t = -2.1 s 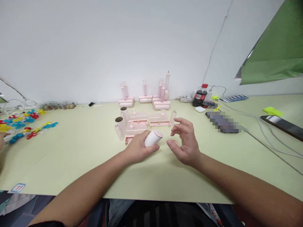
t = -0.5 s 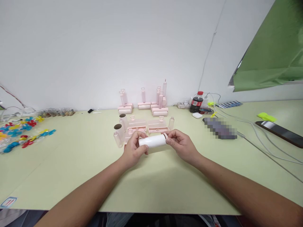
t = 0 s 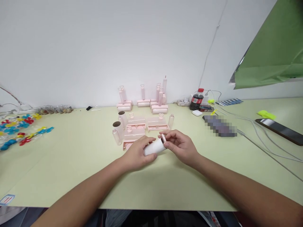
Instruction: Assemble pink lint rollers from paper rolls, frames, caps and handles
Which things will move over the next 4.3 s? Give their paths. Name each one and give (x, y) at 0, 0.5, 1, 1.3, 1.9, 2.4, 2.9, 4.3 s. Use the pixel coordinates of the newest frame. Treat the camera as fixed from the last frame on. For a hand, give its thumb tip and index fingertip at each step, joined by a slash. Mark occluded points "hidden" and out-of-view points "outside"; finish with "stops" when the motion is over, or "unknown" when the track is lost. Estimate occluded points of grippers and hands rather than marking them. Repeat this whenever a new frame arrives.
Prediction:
white paper roll: (154, 148) (153, 145) (153, 144) (151, 140) (149, 141) (145, 137) (144, 140) (152, 153)
pink round end cap: (164, 138) (161, 140) (162, 138) (159, 134) (155, 133) hidden hidden hidden
pink roller frame: (158, 127) (158, 127) (158, 127) (158, 127) (158, 127) (159, 136) (159, 160) (160, 163)
left hand: (156, 155)/(158, 142) (154, 153)/(156, 143) (154, 151)/(156, 142) (154, 148)/(154, 137) (154, 148)/(151, 130) (149, 140)/(143, 125) (146, 136)/(143, 127) (155, 150)/(156, 137)
right hand: (164, 143)/(166, 141) (163, 146)/(163, 142) (163, 146)/(161, 139) (171, 143)/(174, 128) (169, 135)/(166, 129) (169, 136)/(169, 136) (167, 145)/(161, 144) (163, 138)/(163, 150)

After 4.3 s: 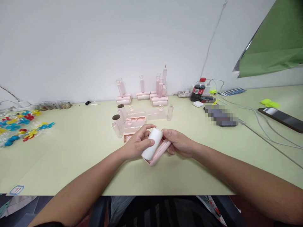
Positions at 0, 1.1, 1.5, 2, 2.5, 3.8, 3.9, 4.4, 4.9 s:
white paper roll: (152, 144) (154, 148) (154, 148) (153, 145) (153, 141) (153, 140) (153, 139) (152, 137) (140, 131)
pink roller frame: (160, 152) (165, 144) (162, 144) (159, 141) (160, 139) (159, 140) (160, 141) (161, 139) (146, 132)
translucent pink handle: (170, 113) (170, 113) (170, 113) (170, 113) (170, 113) (170, 113) (170, 113) (170, 113) (163, 136)
left hand: (155, 141)/(156, 128) (167, 156)/(153, 152) (165, 158)/(154, 148) (163, 152)/(151, 145) (162, 149)/(153, 141) (157, 147)/(151, 140) (158, 147)/(152, 140) (159, 146)/(155, 134) (146, 125)/(146, 127)
right hand: (163, 129)/(163, 141) (159, 149)/(165, 145) (158, 151)/(167, 146) (158, 148)/(165, 143) (159, 142)/(160, 138) (161, 138)/(158, 135) (162, 135)/(159, 133) (165, 122)/(164, 113) (165, 141)/(165, 138)

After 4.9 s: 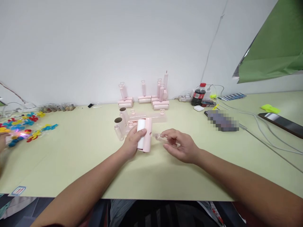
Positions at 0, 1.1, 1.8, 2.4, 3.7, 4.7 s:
white paper roll: (141, 134) (145, 137) (166, 151) (194, 133) (208, 141) (203, 134)
pink roller frame: (148, 134) (151, 139) (172, 135) (185, 135) (197, 146) (200, 144)
translucent pink handle: (164, 139) (161, 141) (170, 134) (176, 130) (176, 146) (175, 144)
pink handle cap with hanging loop: (162, 112) (162, 112) (162, 112) hidden (158, 150) (159, 149)
left hand: (147, 129)/(147, 131) (153, 133)/(150, 135) (169, 152)/(167, 141) (167, 115)/(166, 112) (163, 155)/(156, 153) (165, 152)/(158, 151)
right hand: (166, 145)/(166, 141) (164, 144)/(159, 145) (160, 147)/(160, 147) (164, 129)/(161, 129) (167, 149)/(173, 155) (167, 142)/(171, 154)

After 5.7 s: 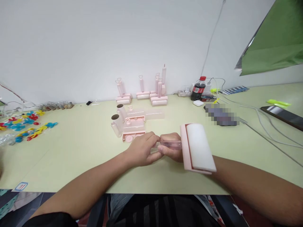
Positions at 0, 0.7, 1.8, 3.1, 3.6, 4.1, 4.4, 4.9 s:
white paper roll: (200, 148) (194, 177) (195, 180) (187, 169) (169, 123) (184, 123) (178, 122) (175, 123)
pink roller frame: (186, 149) (178, 173) (180, 176) (170, 165) (162, 129) (177, 127) (171, 126) (168, 126)
translucent pink handle: (170, 145) (167, 162) (169, 164) (163, 156) (153, 133) (160, 134) (156, 132) (154, 132)
translucent roller cover: (155, 115) (155, 115) (155, 115) (155, 115) (155, 115) (172, 113) (184, 112) (185, 117)
left hand: (161, 151)/(158, 145) (164, 162)/(171, 151) (166, 164)/(171, 154) (159, 157)/(152, 158) (158, 139)/(153, 141) (157, 141)/(156, 136) (154, 139)/(152, 137) (153, 138)/(151, 139)
right hand: (158, 148)/(163, 152) (159, 174)/(143, 157) (159, 174)/(143, 163) (156, 159)/(145, 141) unknown

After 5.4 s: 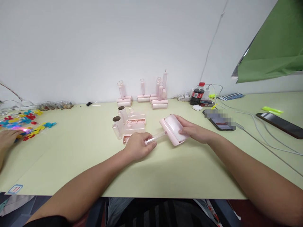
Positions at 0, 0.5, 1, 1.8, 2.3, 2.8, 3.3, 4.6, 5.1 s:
pink roller frame: (169, 132) (171, 126) (156, 103) (144, 99) stops
translucent pink handle: (157, 137) (158, 127) (151, 91) (144, 90) stops
pink handle cap with hanging loop: (146, 143) (147, 131) (144, 76) (143, 81) stops
translucent roller cover: (178, 127) (177, 123) (155, 109) (144, 102) stops
white paper roll: (119, 125) (119, 125) (119, 125) (119, 125) (119, 125) (119, 125) (119, 125) (169, 135) (164, 142)
pink round end cap: (139, 140) (139, 140) (139, 140) (139, 140) (139, 140) (139, 140) (139, 140) hidden (151, 134)
left hand: (155, 143)/(152, 144) (155, 138)/(154, 129) (146, 83)/(143, 83) (143, 87)/(141, 88) (143, 86)/(141, 88) (142, 84)/(136, 86) (124, 113)/(116, 110) (141, 144)/(137, 150) (152, 136)/(147, 141)
right hand: (178, 132)/(169, 117) (178, 115)/(169, 118) (173, 118)/(169, 121) (167, 125)/(164, 124) (166, 126)/(164, 125) (166, 126)/(164, 125) (165, 127)/(164, 126) (162, 136)/(163, 133) (160, 151)/(159, 143)

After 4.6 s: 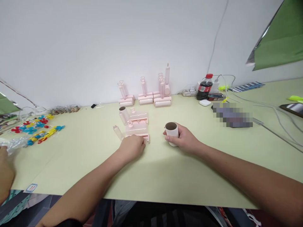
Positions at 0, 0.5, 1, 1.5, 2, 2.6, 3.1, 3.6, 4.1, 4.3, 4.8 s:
white paper roll: (172, 134) (167, 143) (167, 148) (170, 149) (172, 146) (174, 143) (166, 134) stops
pink round end cap: hidden (151, 136) (158, 139) (161, 140) (164, 134) hidden hidden hidden hidden hidden hidden
pink round end cap: hidden hidden hidden hidden hidden (150, 150) (145, 133) (148, 130) (149, 131) (150, 132) hidden
left hand: (143, 144)/(139, 151) (152, 138)/(147, 143) (157, 143)/(154, 142) (162, 154)/(158, 136) (136, 140)/(135, 146) (147, 153)/(145, 156) (149, 136)/(144, 133) (152, 134)/(145, 136) (151, 135)/(146, 138) (152, 137)/(147, 139) (153, 140)/(149, 126)
right hand: (165, 137)/(166, 133) (163, 153)/(161, 144) (162, 159)/(158, 148) (161, 155)/(161, 147) (164, 143)/(161, 132) (168, 131)/(170, 131) (171, 127)/(170, 128) (170, 132)/(168, 131) stops

